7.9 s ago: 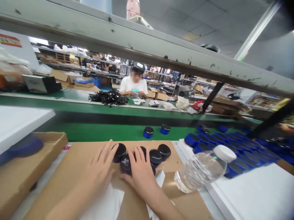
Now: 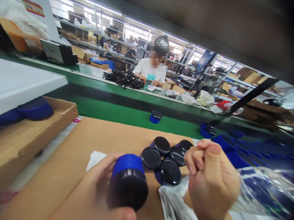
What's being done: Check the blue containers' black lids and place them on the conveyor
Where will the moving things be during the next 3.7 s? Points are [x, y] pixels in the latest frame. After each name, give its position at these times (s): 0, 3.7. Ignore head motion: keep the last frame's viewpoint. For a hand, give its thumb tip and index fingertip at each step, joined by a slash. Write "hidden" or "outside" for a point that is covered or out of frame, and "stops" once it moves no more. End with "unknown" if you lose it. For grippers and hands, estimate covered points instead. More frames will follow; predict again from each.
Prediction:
blue container with black lid: [128, 182] [140, 116]
left hand: [139, 213]/[135, 169] [142, 108]/[144, 108]
right hand: [204, 141]/[194, 144] [154, 172]/[147, 158]

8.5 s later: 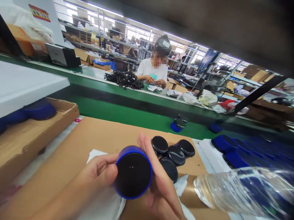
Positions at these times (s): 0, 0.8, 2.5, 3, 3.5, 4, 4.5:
blue container with black lid: [133, 173] [133, 172] outside outside stops
blue container with black lid: [146, 154] [146, 154] [146, 154] [141, 175] [124, 208] [117, 208] [115, 211]
left hand: [122, 164]/[139, 161] [124, 168]/[134, 166] [145, 170]/[150, 145] [143, 178]/[145, 151] unknown
right hand: [134, 181]/[142, 134] [127, 195]/[141, 136] outside unknown

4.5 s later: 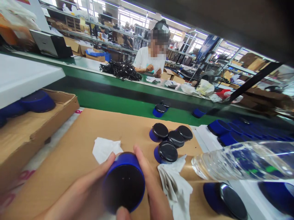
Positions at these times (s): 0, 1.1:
left hand: [117, 163]/[124, 160] [116, 187]/[132, 161]
right hand: [115, 202]/[139, 146] [131, 207]/[136, 154]

